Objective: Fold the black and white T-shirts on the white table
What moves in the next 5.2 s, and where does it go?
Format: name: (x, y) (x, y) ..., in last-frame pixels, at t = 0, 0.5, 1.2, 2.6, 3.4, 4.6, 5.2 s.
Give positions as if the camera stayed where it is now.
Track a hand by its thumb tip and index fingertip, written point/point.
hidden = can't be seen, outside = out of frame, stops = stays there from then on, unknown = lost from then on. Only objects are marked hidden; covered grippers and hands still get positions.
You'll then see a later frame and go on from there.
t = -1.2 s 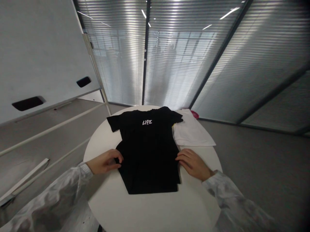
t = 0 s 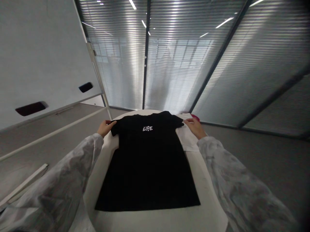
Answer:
black printed T-shirt: (148, 158) (148, 156) (147, 155) (147, 144) (146, 158) stops
left hand: (117, 122)/(112, 123) (121, 119)/(118, 120) (132, 115)/(130, 113) (142, 140)/(143, 128) (137, 175)/(141, 154) stops
right hand: (184, 121)/(186, 122) (177, 117)/(177, 118) (167, 113)/(170, 111) (159, 151)/(159, 136) (162, 177)/(160, 158) (169, 166)/(166, 158) (169, 166)/(167, 158)

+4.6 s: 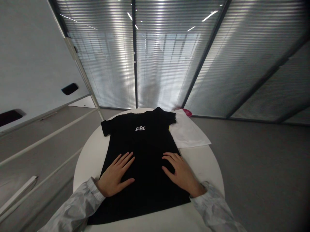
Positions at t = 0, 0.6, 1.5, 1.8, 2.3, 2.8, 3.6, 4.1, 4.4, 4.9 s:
left hand: (133, 179)/(136, 158) (133, 180)/(137, 158) (122, 141)/(121, 134) (115, 121)/(107, 118) (110, 122)/(106, 125) (126, 115)/(124, 114) (114, 152)/(113, 151) (113, 162)/(112, 160) (112, 167)/(115, 163) (133, 171)/(137, 164)
right hand: (165, 166)/(162, 159) (166, 167)/(163, 159) (168, 163)/(164, 155) (170, 125)/(171, 119) (172, 119)/(173, 114) (150, 117)/(150, 114) (137, 122)/(137, 122) (134, 124)/(137, 122) (137, 118)/(138, 119) (140, 120)/(140, 119)

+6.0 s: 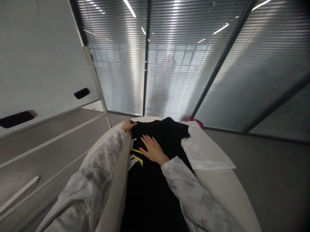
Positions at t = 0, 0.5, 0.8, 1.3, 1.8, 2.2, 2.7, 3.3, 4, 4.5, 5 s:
black printed T-shirt: (153, 174) (151, 174) (150, 175) (150, 174) (150, 174) (153, 178) (159, 179) (154, 180) (153, 177) (148, 177) (148, 177)
left hand: (138, 124)/(134, 124) (137, 120)/(135, 121) (136, 124)/(132, 124) (138, 121)/(138, 121) (141, 138)/(140, 129) (143, 149)/(141, 134) (143, 148)/(141, 135) (143, 147)/(141, 136) (151, 132)/(147, 129) (152, 123)/(149, 124) (150, 127)/(146, 124)
right hand: (139, 148)/(141, 138) (142, 146)/(143, 138) (145, 142)/(147, 136) (149, 140)/(148, 136) (142, 146)/(146, 134) (154, 135)/(157, 128) (178, 126)/(181, 122) (157, 138)/(156, 132) (178, 189)/(175, 185) (170, 189)/(165, 181) (172, 206)/(170, 208)

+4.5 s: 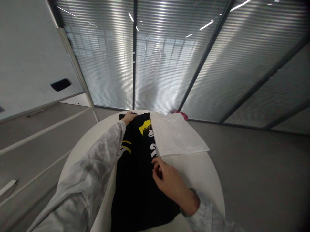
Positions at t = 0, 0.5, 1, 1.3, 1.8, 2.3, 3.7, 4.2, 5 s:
black printed T-shirt: (137, 164) (137, 164) (137, 163) (136, 161) (136, 162) (135, 158) (134, 158) (135, 157) (133, 160)
left hand: (140, 115)/(137, 117) (139, 119)/(135, 116) (135, 119)/(132, 116) (134, 119)/(131, 112) (133, 126)/(131, 120) (126, 128)/(123, 120) (135, 119)/(136, 115) (130, 154)/(129, 139) outside/(120, 201)
right hand: (156, 171)/(152, 165) (158, 184)/(156, 186) (148, 196)/(144, 191) (146, 183)/(141, 163) (148, 173)/(145, 158) (136, 137)/(140, 128) (139, 135)/(141, 127) (138, 142)/(137, 131) (134, 186)/(127, 178)

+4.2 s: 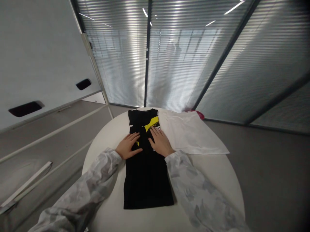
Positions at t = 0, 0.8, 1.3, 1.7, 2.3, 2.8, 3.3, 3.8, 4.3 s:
black printed T-shirt: (146, 153) (145, 156) (144, 156) (142, 158) (143, 158) stops
left hand: (142, 150)/(141, 135) (126, 222)/(132, 191) (117, 217)/(119, 214) (128, 196)/(133, 186) (138, 169)/(137, 162) (147, 145)/(145, 146) (146, 146)/(149, 142) (147, 147)/(147, 135) (147, 164)/(149, 145)
right hand: (150, 139)/(149, 128) (145, 179)/(139, 171) (144, 182)/(141, 178) (147, 178)/(140, 162) (156, 163)/(150, 154) (154, 159)/(151, 151) (154, 158)/(151, 147) (153, 159)/(150, 146) (157, 170)/(151, 156)

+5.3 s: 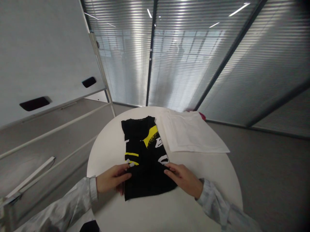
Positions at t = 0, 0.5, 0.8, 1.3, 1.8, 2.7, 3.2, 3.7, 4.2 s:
black printed T-shirt: (145, 158) (146, 154) (144, 146) (143, 135) (144, 139) (142, 139) (142, 139) (142, 141) (147, 141)
left hand: (132, 174)/(133, 176) (132, 157)/(134, 156) (130, 135)/(129, 136) (128, 116)/(127, 118) (129, 122)/(128, 122) (124, 138)/(121, 137) (137, 142)/(133, 130) (134, 137)/(132, 127) (149, 149)/(148, 134)
right hand: (164, 172)/(164, 174) (161, 150)/(160, 154) (154, 131)/(153, 134) (149, 115)/(149, 114) (151, 123)/(151, 123) (154, 130)/(157, 126) (149, 131)/(151, 123) (151, 152)/(148, 139) (150, 140)/(150, 130)

